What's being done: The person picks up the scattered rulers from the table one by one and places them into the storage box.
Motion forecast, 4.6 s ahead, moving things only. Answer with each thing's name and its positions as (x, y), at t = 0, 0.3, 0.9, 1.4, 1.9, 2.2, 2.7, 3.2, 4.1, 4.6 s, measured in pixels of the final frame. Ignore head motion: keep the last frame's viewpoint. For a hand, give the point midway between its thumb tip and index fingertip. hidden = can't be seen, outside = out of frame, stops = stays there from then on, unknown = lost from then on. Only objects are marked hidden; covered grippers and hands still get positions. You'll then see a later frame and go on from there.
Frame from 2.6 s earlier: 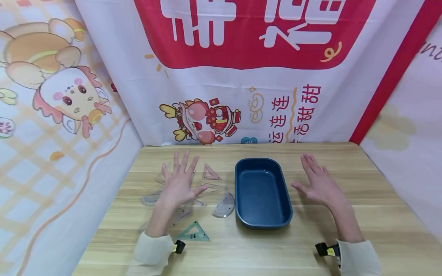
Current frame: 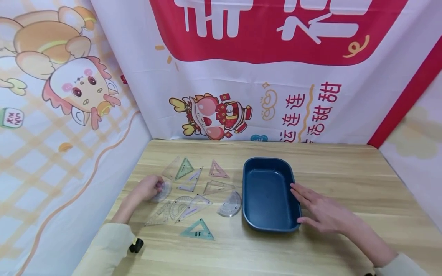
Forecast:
clear bluish protractor: (162, 192) (160, 195) (164, 195) (171, 196) (178, 197) (186, 197) (198, 196) (211, 196) (236, 200) (251, 201)
left hand: (160, 188) (158, 189) (164, 186) (172, 187) (181, 186) (187, 185) (200, 187) (210, 189) (235, 193) (252, 194)

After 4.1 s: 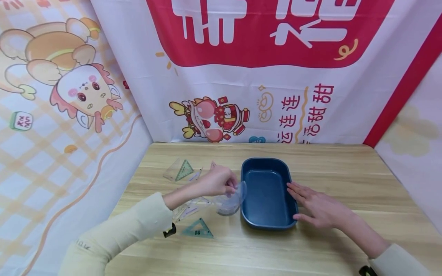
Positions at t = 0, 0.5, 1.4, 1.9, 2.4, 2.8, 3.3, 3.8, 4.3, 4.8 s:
clear bluish protractor: (233, 197) (247, 198) (264, 203) (268, 205) (264, 210) (264, 212) stops
left hand: (233, 191) (249, 191) (266, 198) (270, 200) (266, 205) (266, 207) (264, 202) (259, 194) (240, 189) (230, 202)

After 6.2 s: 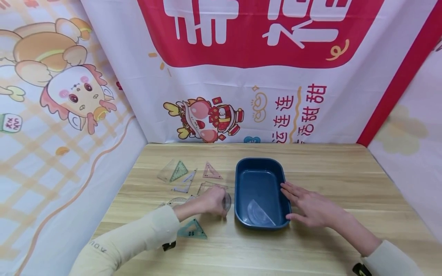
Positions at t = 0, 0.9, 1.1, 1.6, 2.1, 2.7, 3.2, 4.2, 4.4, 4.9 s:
translucent gray protractor: (226, 203) (223, 198) (222, 196) (226, 190) (236, 188) (248, 188) (257, 190) (260, 196) stops
left hand: (222, 209) (219, 197) (219, 194) (225, 190) (237, 186) (251, 187) (257, 189) (263, 194) (263, 188) (257, 178)

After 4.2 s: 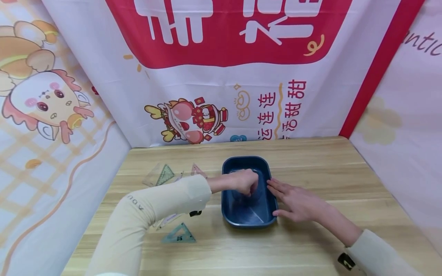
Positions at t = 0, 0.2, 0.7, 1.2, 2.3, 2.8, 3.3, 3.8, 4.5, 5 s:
clear brownish triangle ruler: hidden hidden hidden (196, 190) (196, 190) (199, 189) (196, 189) (195, 189) (199, 183) (199, 181)
left hand: (250, 193) (249, 187) (242, 178) (231, 176) (200, 188) (196, 190) (194, 189) (196, 190) (197, 180) (198, 181)

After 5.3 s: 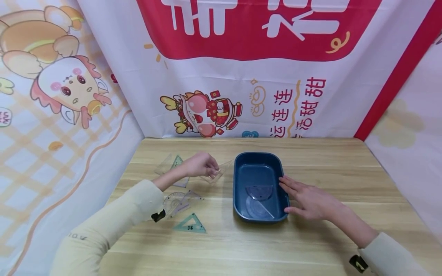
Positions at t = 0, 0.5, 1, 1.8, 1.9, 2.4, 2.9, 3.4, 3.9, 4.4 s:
clear brownish triangle ruler: (216, 172) (222, 169) (234, 168) (252, 172) (254, 174) (262, 176) (262, 180) (258, 184) stops
left hand: (213, 173) (219, 171) (230, 170) (248, 171) (249, 170) (255, 171) (259, 173) (260, 175) (256, 174) (243, 172)

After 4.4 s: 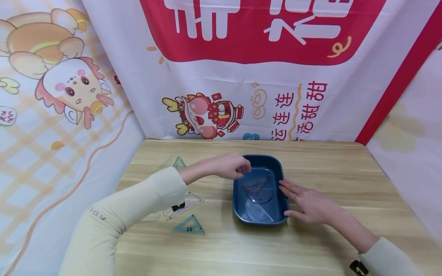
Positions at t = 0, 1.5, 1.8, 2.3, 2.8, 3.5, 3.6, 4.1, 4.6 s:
clear triangle ruler with purple stripe: (188, 203) (188, 203) (187, 201) (188, 201) (188, 200) (191, 196) (192, 195) (190, 193) (195, 191)
left hand: (244, 174) (195, 197) (191, 201) (189, 201) (191, 201) (196, 198) (197, 197) (195, 193) (197, 190)

